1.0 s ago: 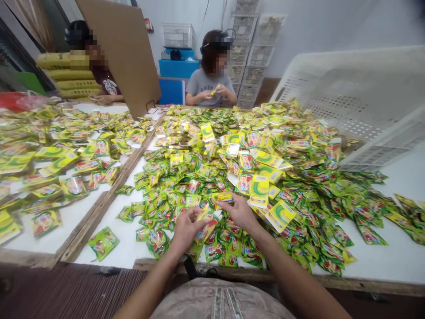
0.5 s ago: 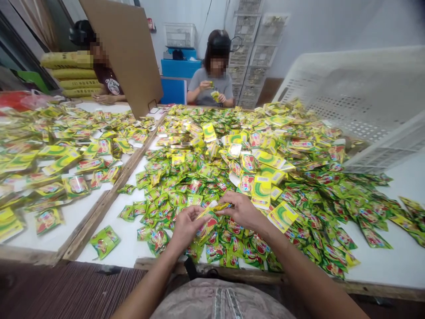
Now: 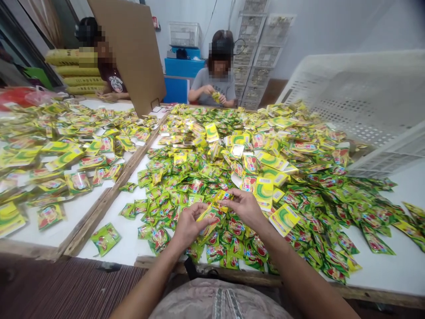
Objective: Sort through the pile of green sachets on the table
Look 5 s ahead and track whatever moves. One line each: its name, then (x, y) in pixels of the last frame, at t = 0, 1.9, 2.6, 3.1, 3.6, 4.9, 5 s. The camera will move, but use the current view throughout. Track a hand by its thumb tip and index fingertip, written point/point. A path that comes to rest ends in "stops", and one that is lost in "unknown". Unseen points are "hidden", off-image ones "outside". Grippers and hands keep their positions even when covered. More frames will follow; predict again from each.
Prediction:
yellow printed carton: hidden hidden (181, 196) (182, 196) (189, 217) (179, 226) (181, 226)
bunch of green and yellow sachets: hidden hidden hidden (214, 152) (203, 198) (192, 204) (193, 205)
left hand: (217, 221)/(211, 212) (128, 162)/(91, 152) (186, 196)/(176, 185) (185, 196)/(183, 189) (194, 213)/(197, 203) (184, 219)/(187, 207) (185, 218)/(188, 207)
right hand: (218, 201)/(223, 201) (243, 178)/(241, 179) (217, 167)/(207, 161) (215, 164)/(211, 163) (202, 196)/(207, 187) (191, 205)/(204, 204) (190, 207)/(203, 206)

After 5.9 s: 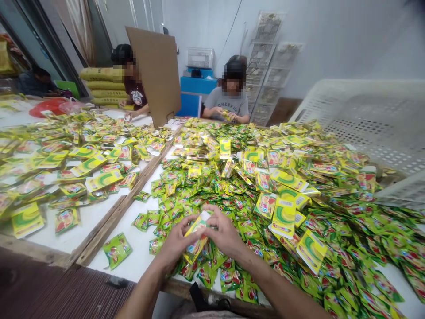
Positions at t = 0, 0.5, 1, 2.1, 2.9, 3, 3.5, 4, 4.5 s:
bunch of green and yellow sachets: hidden (220, 196) (221, 209) (224, 224) (221, 217) (221, 221) (224, 222) (233, 228) (292, 246)
left hand: (202, 232)/(204, 222) (140, 176)/(114, 167) (221, 211)/(219, 213) (214, 227)/(207, 224) (214, 218)/(211, 212) (214, 217)/(212, 213) (226, 222)/(216, 228) (238, 231)/(228, 229) (269, 210)/(261, 208)
right hand: (200, 227)/(200, 211) (218, 199)/(217, 192) (225, 205)/(223, 203) (224, 220)/(228, 219) (227, 217)/(231, 211) (221, 220)/(223, 215) (228, 221)/(226, 223) (235, 223)/(235, 226) (287, 248)/(283, 244)

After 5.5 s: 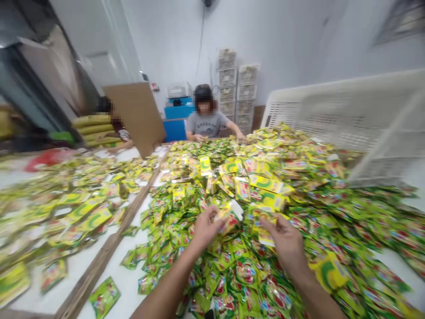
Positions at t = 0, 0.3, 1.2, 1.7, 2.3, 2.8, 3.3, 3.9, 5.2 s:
bunch of green and yellow sachets: (266, 222) (230, 220) (231, 232) (232, 236) (226, 239) (225, 235) (222, 238) (219, 239) hidden
yellow printed carton: (228, 218) (208, 237) (211, 248) (207, 245) (209, 256) (209, 257) (208, 256) (209, 257) (164, 237)
left hand: (228, 216)/(221, 217) (209, 229)/(205, 231) (214, 247)/(211, 242) (209, 241)/(208, 239) (212, 250)/(210, 247) (212, 250)/(210, 244) (209, 249)/(209, 240) (212, 251)/(211, 240) (162, 230)/(163, 232)
right hand: (261, 217)/(260, 215) (227, 217)/(228, 215) (226, 229)/(234, 234) (227, 228)/(230, 233) (227, 234)/(234, 239) (219, 231)/(230, 234) (221, 237)/(233, 247) (221, 236)/(223, 239) (201, 251)/(203, 228)

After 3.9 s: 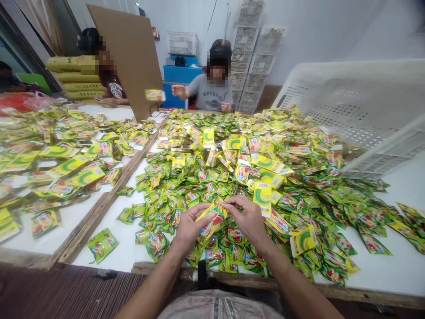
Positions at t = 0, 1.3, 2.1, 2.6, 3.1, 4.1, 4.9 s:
yellow printed carton: (211, 221) (165, 200) hidden hidden hidden hidden hidden
bunch of green and yellow sachets: hidden hidden (163, 190) (207, 210) (224, 214) (301, 239) (256, 209)
yellow printed carton: (263, 198) (263, 198) (263, 198) (263, 198) (263, 198) (263, 202) (233, 215)
left hand: (214, 216)/(212, 207) (163, 193)/(163, 195) (161, 186)/(161, 182) (209, 207)/(204, 205) (228, 211)/(224, 209) (251, 197)/(254, 193) (226, 213)/(223, 212)
right hand: (224, 204)/(225, 207) (202, 215)/(204, 196) (187, 204)/(184, 205) (213, 205)/(217, 199) (228, 209)/(231, 207) (303, 217)/(300, 212) (253, 207)/(252, 206)

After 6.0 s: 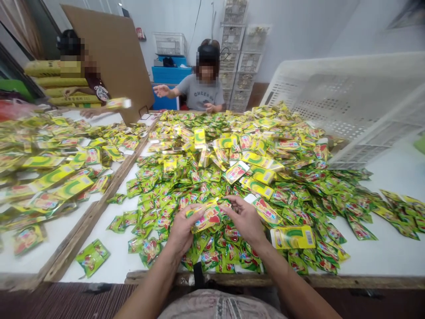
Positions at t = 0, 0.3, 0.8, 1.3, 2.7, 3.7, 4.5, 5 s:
bunch of green and yellow sachets: (224, 206) (220, 209) (220, 212) (219, 213) hidden hidden hidden hidden
bunch of green and yellow sachets: hidden hidden hidden hidden hidden hidden (180, 189) (176, 200)
right hand: (223, 206)/(224, 199) (220, 209)/(224, 206) (222, 211)/(231, 216) (223, 208)/(229, 214) (218, 212)/(214, 211) (198, 206)/(197, 203) (185, 195)/(182, 187) (201, 188)/(198, 186)

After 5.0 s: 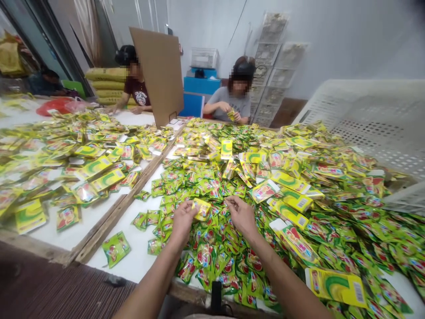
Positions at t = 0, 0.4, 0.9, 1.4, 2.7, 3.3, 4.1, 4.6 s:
bunch of green and yellow sachets: (201, 209) (199, 212) (216, 222) (242, 235) (276, 250) (254, 268) hidden hidden
yellow printed carton: (336, 286) (336, 286) (336, 286) (336, 286) (257, 269) (237, 307) (243, 297) hidden
left hand: (201, 206)/(196, 206) (200, 209)/(194, 208) (211, 214)/(206, 214) (246, 239)/(236, 231) (258, 277)/(253, 261) (240, 297)/(237, 279) (247, 291)/(245, 272) unknown
right hand: (227, 202)/(223, 199) (215, 207)/(212, 200) (239, 219)/(234, 217) (244, 233)/(244, 228) (277, 248)/(275, 245) (249, 280)/(245, 266) (247, 279)/(248, 252) (288, 243)/(299, 232)

